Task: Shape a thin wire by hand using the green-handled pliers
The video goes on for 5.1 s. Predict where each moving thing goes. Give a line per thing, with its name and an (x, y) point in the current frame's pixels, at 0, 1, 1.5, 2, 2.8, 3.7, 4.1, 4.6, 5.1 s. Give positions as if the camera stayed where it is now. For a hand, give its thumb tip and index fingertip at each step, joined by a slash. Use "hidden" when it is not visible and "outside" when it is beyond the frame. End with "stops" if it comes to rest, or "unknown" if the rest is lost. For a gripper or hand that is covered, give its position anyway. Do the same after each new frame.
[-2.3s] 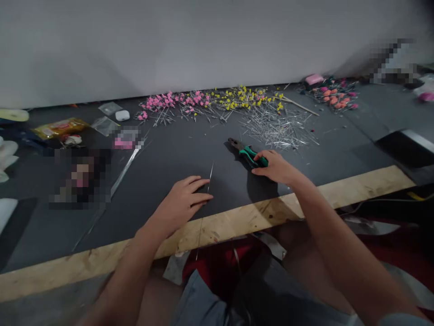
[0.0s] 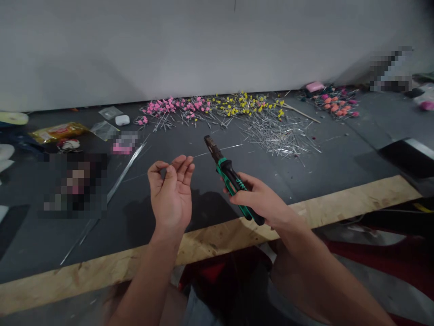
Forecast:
green-handled pliers: (229, 177) (226, 168) (237, 157) (235, 172) (235, 172) (237, 162) (246, 157) stops
thin silver wire: (189, 159) (185, 164) (169, 153) (194, 168) (176, 168) (175, 169) (187, 180) (209, 171) (219, 170)
left hand: (174, 166)/(169, 168) (191, 164)/(197, 160) (157, 158)/(162, 155) (192, 167)/(196, 166) (192, 168)/(196, 165) (187, 167)/(188, 162) (202, 174)/(204, 170) (204, 173)/(207, 168) (204, 172)/(207, 172)
right hand: (231, 199)/(226, 188) (231, 192)/(227, 186) (242, 175)/(238, 174) (249, 157)/(244, 155) (266, 135)/(266, 138) (240, 177)/(240, 166) (229, 178)/(227, 164) (233, 169)/(232, 168) (231, 169)/(227, 168)

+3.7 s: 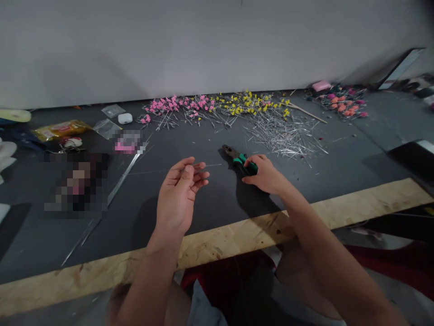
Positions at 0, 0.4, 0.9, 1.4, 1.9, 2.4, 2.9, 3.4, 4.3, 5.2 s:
green-handled pliers: (243, 162) (255, 157) stops
thin silver wire: (180, 169) (193, 181) (216, 171) (226, 171) (225, 177) (222, 190) (212, 197) (210, 192) (238, 195) (224, 187)
left hand: (193, 167)/(194, 162) (208, 174)/(210, 170) (210, 174)/(213, 168) (210, 173)/(213, 172) (208, 172)/(215, 175) (198, 173)/(208, 186) (185, 167)/(190, 187) (176, 166)/(184, 182) (234, 199)/(235, 196) (213, 193)/(222, 185)
right hand: (245, 178)/(244, 167) (236, 179)/(233, 164) (240, 170)/(239, 169) (238, 170)/(233, 169) (232, 177)/(222, 175) (232, 181)/(222, 193) (232, 185)/(225, 202) (238, 177)/(234, 195) (249, 157)/(257, 173) (231, 182)/(227, 191)

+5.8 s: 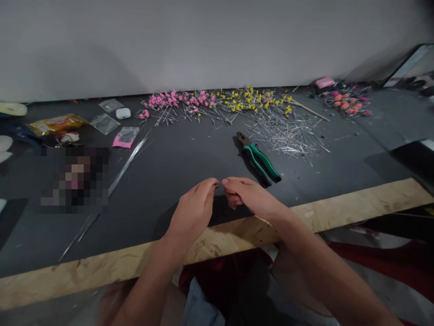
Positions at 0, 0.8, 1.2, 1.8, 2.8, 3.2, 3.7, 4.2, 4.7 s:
thin silver wire: (221, 182) (216, 182) (216, 183) (220, 175) (216, 186) (218, 195) (209, 192) (206, 191) (205, 195)
left hand: (211, 189)/(220, 184) (199, 180)/(207, 172) (192, 181)/(206, 172) (205, 193)/(206, 178) (188, 173)/(194, 179) (186, 179)/(187, 195) (176, 172)/(173, 190) (178, 175)/(173, 190) (175, 182)/(164, 196)
right hand: (222, 181)/(233, 194) (223, 186)/(239, 198) (224, 187)/(241, 199) (233, 178)/(226, 176) (250, 164)/(243, 181) (248, 172)/(252, 192) (240, 182)/(245, 199) (233, 176)/(232, 192) (232, 182)/(238, 201)

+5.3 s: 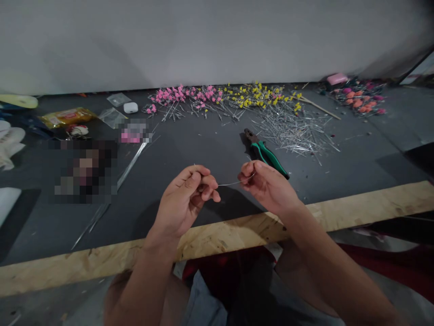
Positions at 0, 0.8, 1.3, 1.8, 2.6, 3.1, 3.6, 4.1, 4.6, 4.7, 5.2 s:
thin silver wire: (229, 184) (232, 184) (231, 187) (235, 189) (227, 187) (230, 183) (234, 188) (238, 193) (239, 181) stops
left hand: (201, 174)/(206, 175) (203, 176)/(207, 190) (200, 174)/(201, 179) (205, 177)/(207, 182) (202, 177)/(204, 171) (215, 174)/(213, 169) (233, 183)/(231, 184) (232, 183)/(233, 188) (238, 181)/(240, 187) (239, 182)/(242, 187) (242, 182)/(244, 188)
right hand: (255, 163)/(251, 172) (259, 160)/(268, 177) (261, 172)/(253, 173) (265, 167)/(262, 169) (258, 165)/(251, 160) (245, 166)/(241, 164) (243, 186)/(236, 188) (242, 181)/(237, 176) (245, 170)/(238, 173) (245, 169)/(237, 175) (249, 170)/(242, 172)

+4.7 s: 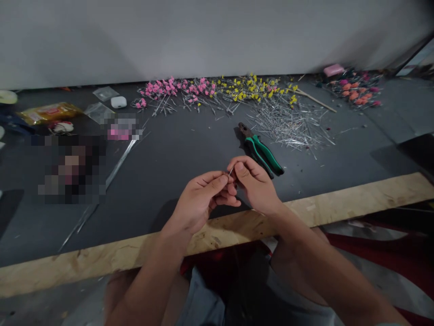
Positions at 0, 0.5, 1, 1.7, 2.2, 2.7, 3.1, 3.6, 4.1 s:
thin silver wire: (230, 177) (232, 178) (232, 178) (232, 179) (233, 180) (234, 181) (235, 181) (234, 182) (235, 185)
left hand: (230, 178)/(233, 184) (232, 178)/(235, 184) (233, 177)/(236, 182) (233, 178)/(238, 182) (233, 180)/(238, 184) (233, 182)/(238, 187) (235, 187)/(239, 192) stops
right hand: (236, 165)/(228, 172) (240, 165)/(233, 168) (236, 168)/(236, 168) (237, 171)/(238, 169) (237, 172)/(238, 171) (240, 168)/(236, 173) (238, 174)/(234, 181) stops

